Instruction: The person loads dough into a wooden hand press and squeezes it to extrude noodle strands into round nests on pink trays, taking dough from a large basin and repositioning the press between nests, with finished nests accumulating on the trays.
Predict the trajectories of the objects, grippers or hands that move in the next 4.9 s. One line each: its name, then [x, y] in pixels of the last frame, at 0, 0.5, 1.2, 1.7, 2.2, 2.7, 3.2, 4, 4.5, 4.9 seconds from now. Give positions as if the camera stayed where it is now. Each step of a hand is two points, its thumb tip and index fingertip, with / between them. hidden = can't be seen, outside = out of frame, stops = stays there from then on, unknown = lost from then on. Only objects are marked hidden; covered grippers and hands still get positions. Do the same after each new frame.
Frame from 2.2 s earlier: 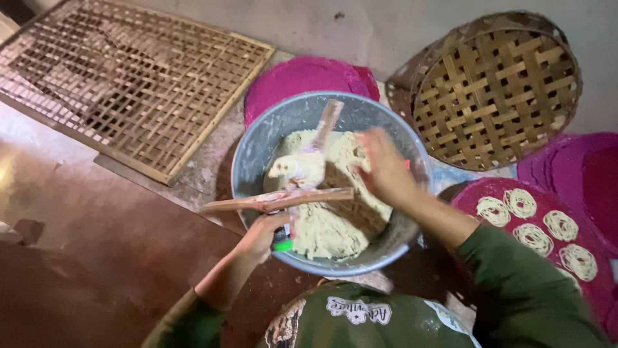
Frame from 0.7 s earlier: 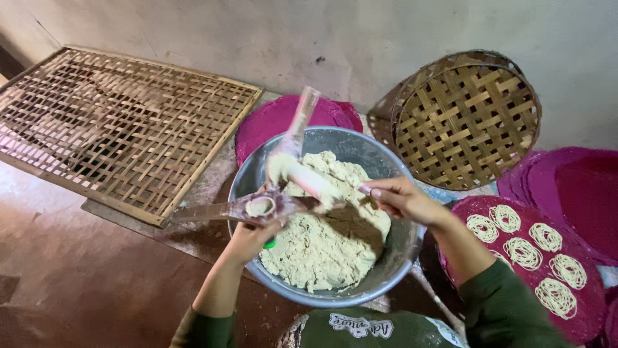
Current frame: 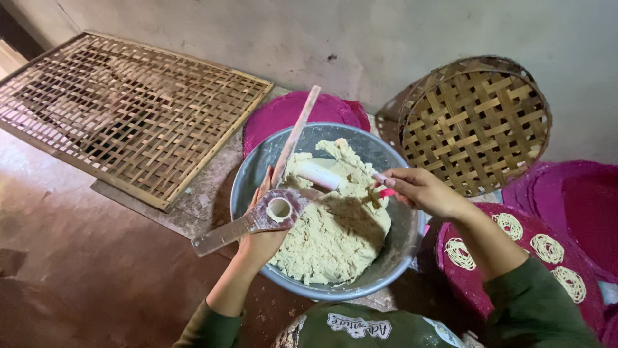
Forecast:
wooden hand press: [279, 207] [300, 205] [291, 204] [310, 218] [280, 196] [290, 201] [298, 214] [345, 217] [436, 277] [576, 296]
flat wooden stick: [373, 174] [355, 181] [368, 164] [367, 215] [319, 218] [341, 205] [344, 208] [348, 231] [351, 245] [351, 245]
left hand: [301, 213]/[272, 168] [310, 212]/[288, 169] [307, 210]/[290, 182] [326, 222]/[321, 186] [293, 203]/[283, 180] [291, 207]/[282, 174] [309, 221]/[296, 191] [344, 248]/[355, 228] [430, 300]/[424, 274] [578, 321]/[580, 289]
right hand: [385, 184]/[371, 189] [373, 192]/[368, 183] [385, 181]/[378, 175] [348, 234]/[349, 226] [347, 237]/[334, 216] [361, 219]/[354, 210] [397, 217]/[389, 212] [406, 204]/[366, 175] [490, 318]/[477, 295] outside/[587, 305]

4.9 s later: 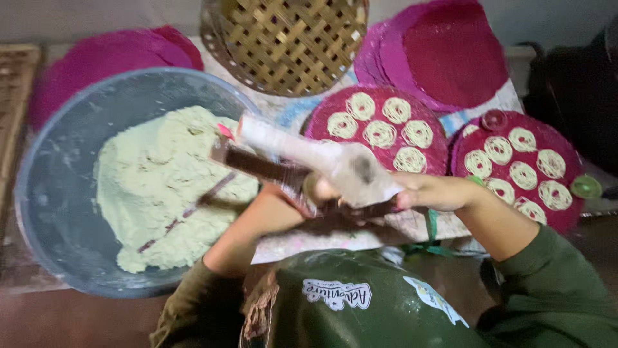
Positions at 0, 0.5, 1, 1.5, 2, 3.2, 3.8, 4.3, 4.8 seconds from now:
wooden hand press: [333, 181] [416, 167] [387, 139] [394, 135] [401, 131] [483, 149] [414, 160] [386, 148] [384, 145]
left hand: [337, 205]/[338, 170] [344, 132]/[362, 108] [317, 105]/[325, 100] [320, 100]/[332, 95] [330, 100]/[358, 98] [379, 187]/[370, 178] [350, 141]/[341, 111] [315, 116]/[325, 116] [312, 111]/[324, 113]
right hand: [396, 203]/[355, 179] [458, 175]/[429, 204] [420, 148]/[417, 179] [425, 146]/[424, 180] [434, 139]/[430, 165] [527, 181]/[464, 170] [460, 168]/[428, 192] [415, 158]/[419, 179] [410, 155]/[413, 173]

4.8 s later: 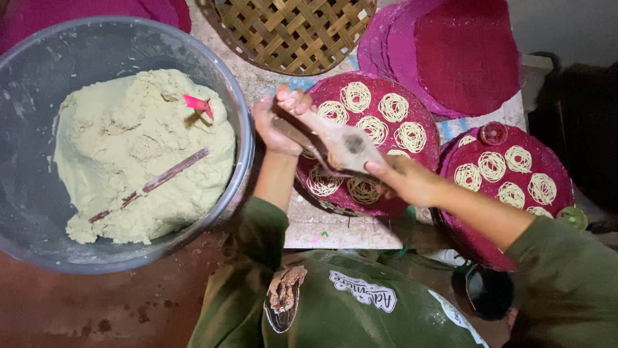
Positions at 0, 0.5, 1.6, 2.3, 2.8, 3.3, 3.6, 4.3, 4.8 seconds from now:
wooden hand press: [345, 149] [357, 149] [429, 165] [360, 178] [345, 167] [348, 161] [347, 150] [416, 150] [483, 179]
left hand: [267, 97]/[281, 102] [283, 101]/[305, 100] [324, 187]/[329, 175] [263, 133]/[299, 131] [268, 131]/[284, 140] [273, 123]/[290, 132] [270, 111]/[299, 115] [306, 193]/[306, 170] [334, 204]/[315, 178]
right hand: [370, 165]/[375, 183] [384, 164]/[383, 182] [458, 204]/[417, 198] [393, 178]/[389, 211] [372, 173]/[384, 191] [374, 167]/[385, 185] [377, 161]/[378, 171] [443, 181]/[411, 185] [494, 217]/[454, 199]

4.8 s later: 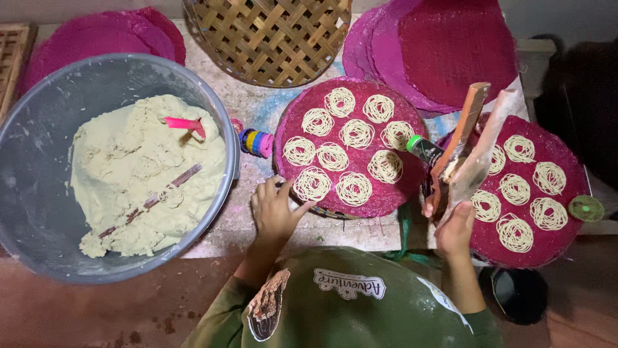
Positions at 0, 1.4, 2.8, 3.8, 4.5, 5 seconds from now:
wooden hand press: [460, 166] [335, 176] [328, 144] [419, 128] [405, 85] [406, 82]
round bamboo tray with pink mesh and noodle nests: [351, 146] [346, 155] [346, 155] [346, 155] [346, 155] [335, 161]
left hand: [313, 204]/[292, 180] [239, 136]/[277, 126] [246, 122]/[275, 117] [284, 197]/[293, 173] [272, 197]/[272, 181] [265, 186]/[266, 176]
right hand: [472, 205]/[435, 190] [365, 180]/[360, 205] [344, 164]/[352, 169] [440, 162]/[411, 167] [434, 154]/[439, 132] [389, 209]/[390, 196]

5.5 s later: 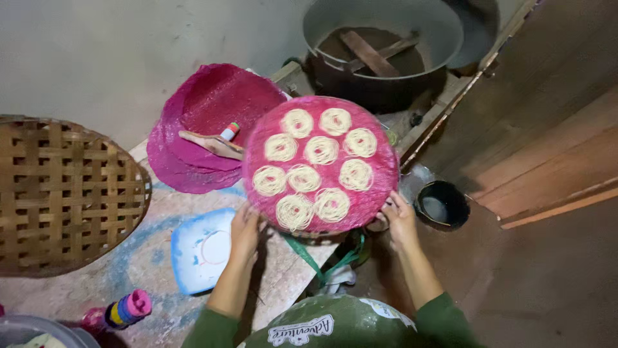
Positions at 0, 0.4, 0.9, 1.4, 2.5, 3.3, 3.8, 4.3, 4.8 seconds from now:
round bamboo tray with pink mesh and noodle nests: [320, 164] [342, 163] stops
round noodle nest: [331, 204] [331, 204] [331, 204] [331, 204] [331, 204] [331, 204] [331, 204] [331, 204] [347, 203]
left hand: [257, 209]/[256, 198] [289, 187]/[291, 180] [267, 228]/[266, 214] [193, 323]/[194, 306] [203, 315]/[201, 299] outside outside outside outside/[175, 337]
right hand: [381, 204]/[382, 189] [395, 192]/[395, 179] [404, 193]/[416, 179] [323, 188]/[313, 184] [316, 185]/[311, 183] [108, 327]/[93, 301] outside/[76, 323] [194, 252]/[189, 233] [308, 207]/[309, 198]

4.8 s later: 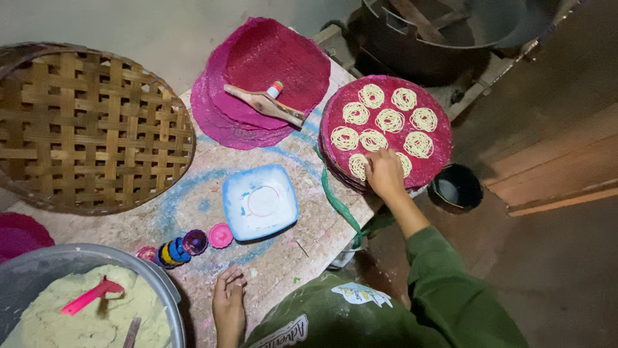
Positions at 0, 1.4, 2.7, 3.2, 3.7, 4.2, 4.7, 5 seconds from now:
round noodle nest: [399, 165] [322, 144] hidden hidden hidden hidden hidden hidden
small pink cap: [220, 235] [220, 235] hidden hidden [244, 219] [295, 157] [339, 104] [362, 75]
small purple cap: [195, 242] [195, 242] hidden hidden [238, 220] [382, 154] [361, 71] [374, 65]
small blue cap: [180, 249] [180, 249] hidden hidden [232, 222] [368, 164] [378, 156] [378, 156]
left hand: [240, 283]/[237, 269] [237, 297]/[231, 283] [210, 295]/[194, 292] [220, 300]/[212, 286] [241, 295]/[240, 280] [250, 269]/[248, 258] [259, 242]/[251, 232] [261, 231]/[255, 222]
right hand: [365, 165]/[367, 157] [313, 175]/[303, 160] [210, 226]/[194, 214] [143, 264]/[132, 248] [242, 239]/[238, 203] [372, 172]/[380, 134] [354, 85]/[361, 56] [364, 77]/[374, 53]

